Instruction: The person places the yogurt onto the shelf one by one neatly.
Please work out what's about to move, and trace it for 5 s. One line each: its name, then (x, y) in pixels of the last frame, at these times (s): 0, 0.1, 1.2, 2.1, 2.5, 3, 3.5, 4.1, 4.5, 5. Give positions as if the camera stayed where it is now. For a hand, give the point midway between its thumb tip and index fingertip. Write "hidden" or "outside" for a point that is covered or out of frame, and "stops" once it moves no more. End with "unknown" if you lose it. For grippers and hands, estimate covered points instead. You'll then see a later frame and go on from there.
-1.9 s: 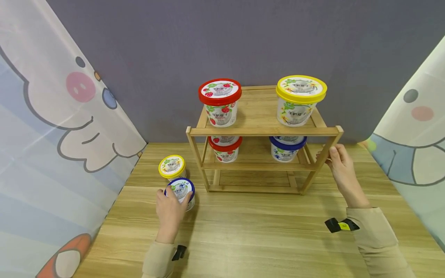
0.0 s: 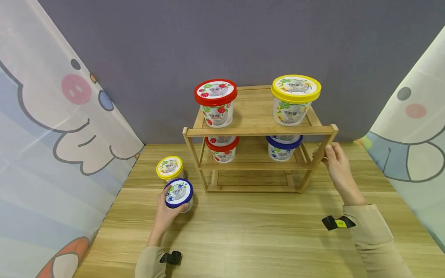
yogurt cup with blue lid: (179, 195) (179, 195) (206, 195) (246, 191) (260, 188) (271, 183) (278, 180) (277, 177) stops
left hand: (175, 199) (175, 199) (204, 201) (248, 194) (262, 191) (273, 185) (280, 177) (282, 173) (284, 175) (288, 174)

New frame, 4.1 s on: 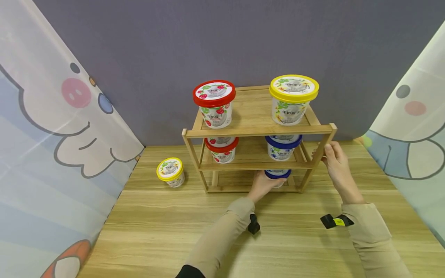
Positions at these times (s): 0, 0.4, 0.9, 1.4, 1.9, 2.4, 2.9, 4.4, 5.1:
left hand: (282, 173) (284, 174) (288, 174) (279, 170) (270, 177) (265, 186) (243, 190) (174, 178) (171, 173)

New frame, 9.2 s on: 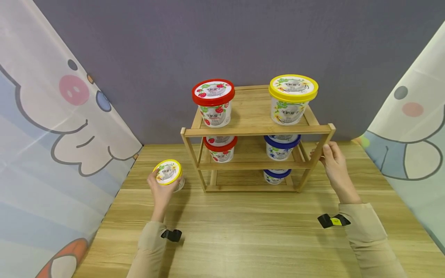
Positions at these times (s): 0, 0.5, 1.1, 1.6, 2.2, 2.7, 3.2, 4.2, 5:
yogurt cup with yellow lid: (169, 175) (171, 180) (183, 185) (206, 188) (220, 189) (225, 185) (229, 180) (230, 175) (228, 173)
left hand: (165, 176) (168, 183) (182, 190) (206, 192) (222, 194) (227, 189) (230, 181) (229, 168) (228, 168)

